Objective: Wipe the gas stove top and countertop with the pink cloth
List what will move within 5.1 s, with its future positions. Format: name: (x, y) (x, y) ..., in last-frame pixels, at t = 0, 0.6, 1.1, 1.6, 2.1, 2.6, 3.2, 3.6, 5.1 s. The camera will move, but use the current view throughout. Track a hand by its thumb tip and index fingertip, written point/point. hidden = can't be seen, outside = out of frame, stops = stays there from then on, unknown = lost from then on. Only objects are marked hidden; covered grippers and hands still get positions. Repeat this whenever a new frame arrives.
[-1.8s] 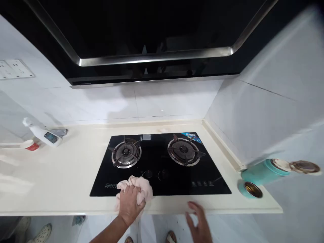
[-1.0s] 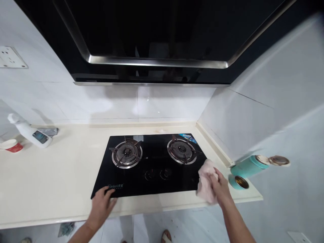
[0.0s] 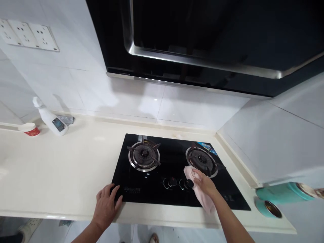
pink cloth: (199, 188) (177, 156) (177, 164) (167, 173) (149, 189) (183, 213) (186, 172) (204, 197) (165, 172)
right hand: (194, 178)/(191, 171) (175, 145)/(179, 145) (170, 170)/(166, 166) (155, 184)/(153, 184) (136, 211)/(135, 188) (188, 219)/(184, 210) (185, 170)/(183, 166) (203, 195)/(202, 190) (157, 175)/(159, 170)

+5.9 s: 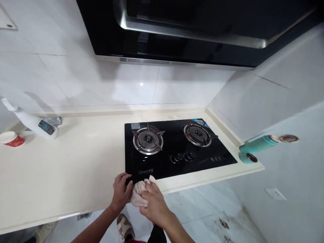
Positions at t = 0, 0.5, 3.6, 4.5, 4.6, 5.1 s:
pink cloth: (142, 192) (212, 171) (107, 215) (132, 189) (125, 196) (65, 220)
left hand: (129, 181)/(131, 176) (102, 184)/(102, 180) (100, 218)/(91, 215) (149, 197)/(145, 187) (140, 203)/(137, 194) (79, 227)/(77, 209)
right hand: (141, 206)/(139, 197) (206, 171)/(213, 170) (107, 209)/(105, 211) (148, 199)/(147, 190) (141, 206)/(139, 196) (101, 231)/(88, 227)

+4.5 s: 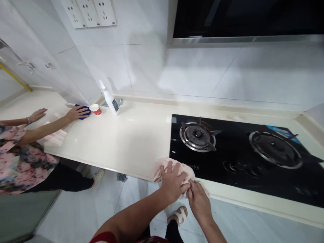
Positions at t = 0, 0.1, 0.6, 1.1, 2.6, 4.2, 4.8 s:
pink cloth: (174, 173) (166, 176) (121, 172) (150, 177) (178, 165) (178, 117) (148, 133)
left hand: (191, 187)/(187, 176) (181, 189)/(177, 179) (128, 181)/(128, 168) (153, 186)/(158, 181) (174, 160)/(174, 153) unknown
right hand: (189, 189)/(187, 180) (181, 191)/(179, 182) (145, 193)/(136, 185) (172, 174)/(172, 164) (186, 168)/(182, 159) (168, 114)/(174, 113) (147, 135)/(148, 130)

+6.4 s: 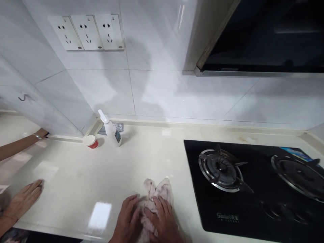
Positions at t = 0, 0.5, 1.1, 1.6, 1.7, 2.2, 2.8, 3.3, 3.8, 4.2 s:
pink cloth: (156, 206) (175, 152) (196, 230) (171, 151) (163, 145) (102, 199) (177, 184) (198, 233) (268, 240) (207, 200)
left hand: (138, 208)/(140, 200) (148, 210)/(151, 204) (150, 203)/(153, 199) (132, 210)/(136, 209) (128, 214)/(131, 212) (93, 217)/(96, 211) outside/(151, 238) (159, 233)/(158, 219) (187, 231)/(187, 219) (183, 229)/(185, 216)
right hand: (149, 225)/(145, 203) (173, 176)/(176, 169) (198, 240)/(204, 217) (163, 151)/(167, 144) (154, 144)/(158, 137) (87, 236)/(84, 217) (170, 194)/(171, 179) outside/(198, 238) (268, 241)/(276, 223) (200, 206)/(199, 194)

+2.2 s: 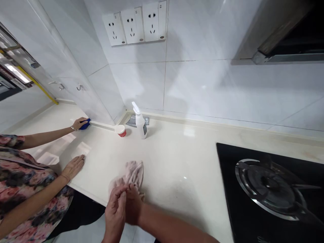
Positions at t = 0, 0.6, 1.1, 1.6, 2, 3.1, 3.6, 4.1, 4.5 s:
pink cloth: (129, 181) (205, 187) outside outside (244, 214) outside outside outside (226, 212)
left hand: (125, 193)/(126, 190) (175, 238)/(175, 230) (182, 229)/(181, 216) (214, 239)/(216, 226) (210, 235)/(213, 223) (210, 230)/(209, 223) (211, 231)/(209, 223) (209, 232)/(209, 223) (205, 232)/(207, 219)
right hand: (116, 208)/(114, 191) (196, 195)/(198, 180) outside outside (234, 219)/(233, 205) outside outside outside/(321, 242) (233, 206)/(220, 192)

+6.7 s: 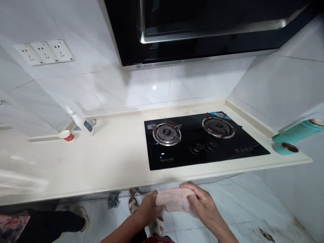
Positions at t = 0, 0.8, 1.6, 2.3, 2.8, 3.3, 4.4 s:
pink cloth: (176, 200) (171, 161) (135, 167) (191, 170) (127, 185) (74, 193) (96, 178)
left hand: (163, 211)/(161, 202) (154, 162)/(157, 151) (132, 176)/(135, 165) (200, 186)/(199, 178) (128, 195)/(128, 190) (75, 204)/(77, 189) (100, 182)/(92, 171)
right hand: (189, 193)/(180, 188) (179, 180)/(174, 172) (133, 179)/(134, 167) (201, 183)/(198, 175) (131, 193)/(130, 191) (78, 201)/(75, 202) (130, 174)/(127, 166)

